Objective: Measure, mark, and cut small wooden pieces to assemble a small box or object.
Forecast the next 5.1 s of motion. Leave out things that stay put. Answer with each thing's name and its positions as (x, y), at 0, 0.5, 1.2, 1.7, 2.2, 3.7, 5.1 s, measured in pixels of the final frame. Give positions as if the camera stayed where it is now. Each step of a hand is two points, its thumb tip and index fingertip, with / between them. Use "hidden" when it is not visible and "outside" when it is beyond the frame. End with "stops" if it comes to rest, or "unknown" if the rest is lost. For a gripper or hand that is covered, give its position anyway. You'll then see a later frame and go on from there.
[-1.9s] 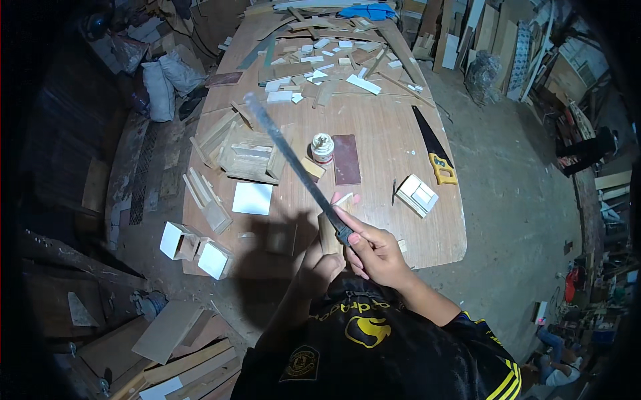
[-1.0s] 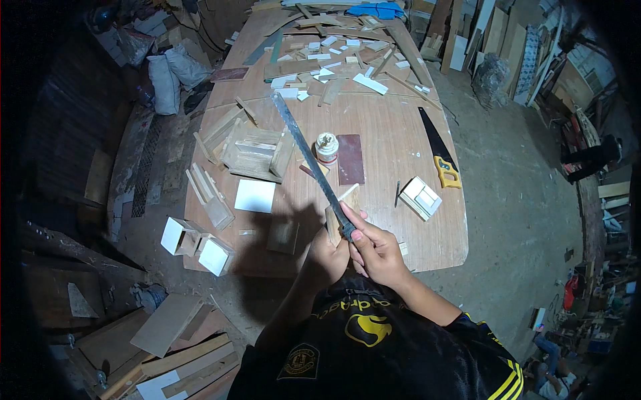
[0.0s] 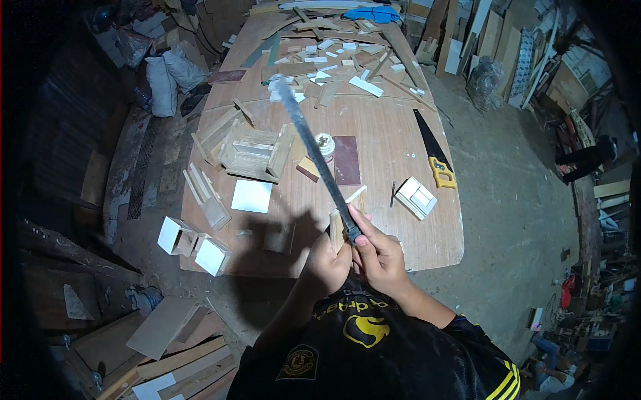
hacksaw-blade knife with wrapped handle: (322, 170) (323, 172) (322, 173) (374, 150) (309, 205) (329, 237) (352, 186)
wide rectangular wooden panel: (340, 220) (343, 222) (345, 219) (342, 224) (345, 231) (350, 268) (419, 291)
left hand: (350, 236)/(362, 214) (355, 240)/(365, 218) (355, 237)/(360, 223) (347, 237)/(357, 231) (345, 238)/(353, 207) (359, 264)/(372, 242) (415, 281)/(421, 275)
right hand: (355, 239)/(349, 206) (357, 240)/(350, 207) (356, 237)/(348, 207) (397, 231)/(396, 191) (391, 234)/(378, 214) (414, 240)/(385, 231) (430, 206)/(410, 191)

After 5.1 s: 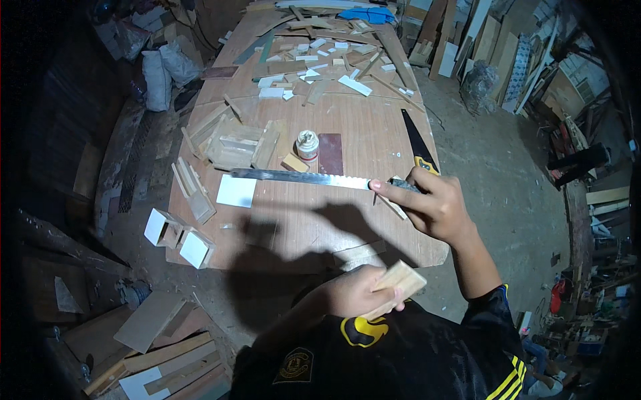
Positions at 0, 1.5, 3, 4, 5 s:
hacksaw-blade knife with wrapped handle: (322, 179) (352, 152) (385, 155) (402, 156) (317, 209)
wide rectangular wooden panel: (393, 288) (360, 205) (384, 208) (390, 206) (291, 263)
left hand: (388, 277)/(396, 272) (363, 215)/(371, 187) (391, 219)/(401, 209) (402, 210)/(404, 200) (283, 251)/(269, 244)
right hand: (403, 201)/(379, 184) (400, 221)/(371, 199) (409, 217)/(405, 189) (417, 222)/(425, 181) (329, 234)/(326, 216)

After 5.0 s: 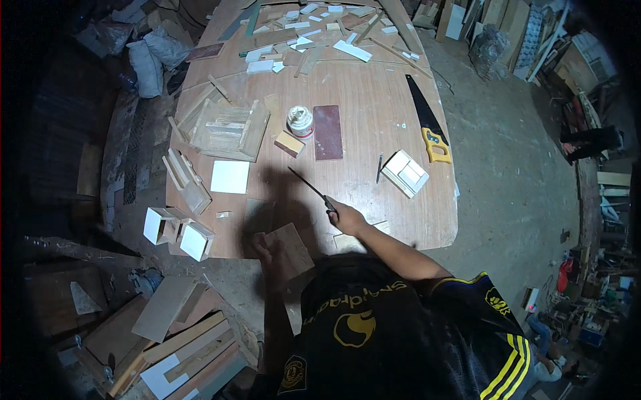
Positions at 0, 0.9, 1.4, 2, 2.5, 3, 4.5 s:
hacksaw-blade knife with wrapped handle: (314, 190) (297, 188) stops
wide rectangular wooden panel: (288, 252) (282, 223) (286, 220) (298, 232) (300, 234) (301, 236) (302, 241)
left hand: (279, 240)/(266, 233) (281, 221)/(265, 209) (294, 220)/(285, 204) (305, 231)/(300, 214) (306, 234)/(302, 217) (307, 237)/(301, 223) (307, 241)/(301, 225)
right hand: (330, 214)/(326, 195) (333, 212)/(330, 201) (292, 218)/(287, 207) (302, 224)/(303, 216) (306, 227)/(306, 220) (305, 231)/(307, 223) (303, 233)/(306, 228)

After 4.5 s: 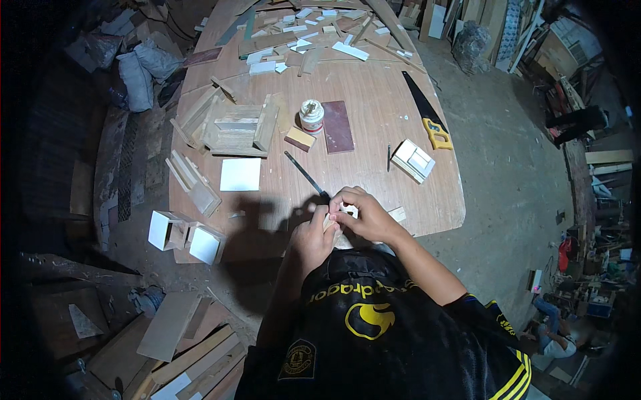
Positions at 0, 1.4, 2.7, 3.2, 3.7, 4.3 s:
wide rectangular wooden panel: (332, 226) (322, 234) (324, 233) (332, 226) (350, 226) (375, 224)
left hand: (335, 226)/(328, 210) (324, 225)/(316, 212) (325, 227)/(319, 212) (330, 222)/(327, 214) (347, 219)/(344, 209) (371, 229)/(369, 221)
right hand: (333, 217)/(336, 211) (322, 216)/(322, 209) (326, 213)/(330, 207) (336, 215)/(341, 210) (351, 210)/(354, 204) (380, 218)/(372, 205)

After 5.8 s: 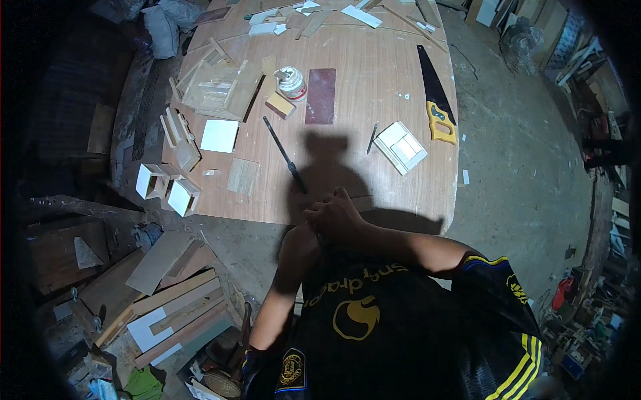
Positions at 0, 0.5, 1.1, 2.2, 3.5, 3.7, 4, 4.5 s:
wide rectangular wooden panel: hidden (306, 214) (289, 201) (344, 197) (327, 182) (336, 192) (332, 198) (347, 203)
long narrow wooden slat: (363, 204) (348, 207) (345, 188) (376, 164) (379, 142) (377, 157) (370, 161) (384, 163)
left hand: (322, 232)/(319, 229) (293, 203)/(301, 198) (273, 197)/(277, 190) (325, 176)/(332, 164) (307, 172)/(310, 155) (315, 173)/(314, 151) (315, 183)/(312, 154) (334, 187)/(330, 159)
right hand: (313, 227)/(313, 219) (361, 203)/(357, 186) (365, 206)/(363, 184) (404, 182)/(403, 150) (406, 172)/(417, 134) (405, 181)/(413, 145) (400, 182)/(406, 147) (407, 178)/(414, 145)

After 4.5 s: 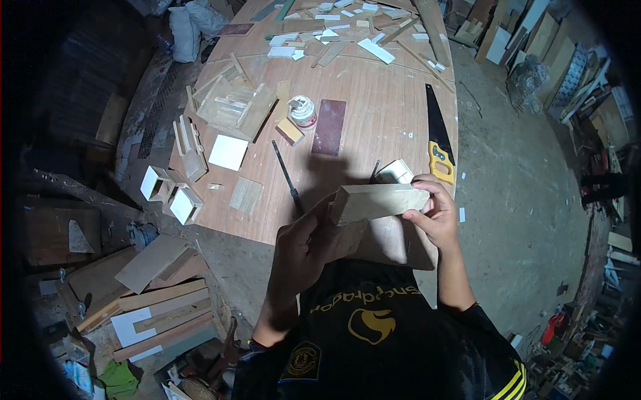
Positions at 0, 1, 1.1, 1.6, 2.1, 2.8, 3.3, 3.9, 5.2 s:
wide rectangular wooden panel: (343, 236) (339, 235) (339, 235) (327, 232) (317, 227) (297, 206) (292, 202) (280, 207) (272, 222)
long narrow wooden slat: (381, 201) (382, 198) (381, 199) (377, 202) (360, 196) (319, 166) (316, 162) (303, 167) (304, 180)
left hand: (332, 221)/(332, 194) (342, 222)/(341, 193) (341, 224)/(341, 195) (342, 233)/(336, 200) (324, 218)/(314, 196) (281, 167)/(291, 162) (279, 160)/(291, 165) (278, 163)/(285, 173) (277, 183)/(277, 186)
right hand: (401, 217)/(410, 186) (406, 215)/(417, 182) (405, 215)/(416, 182) (401, 213)/(411, 183) (387, 212)/(397, 181) (337, 191)/(336, 152) (330, 187)/(332, 149) (315, 195)/(318, 162) (312, 220)/(319, 182)

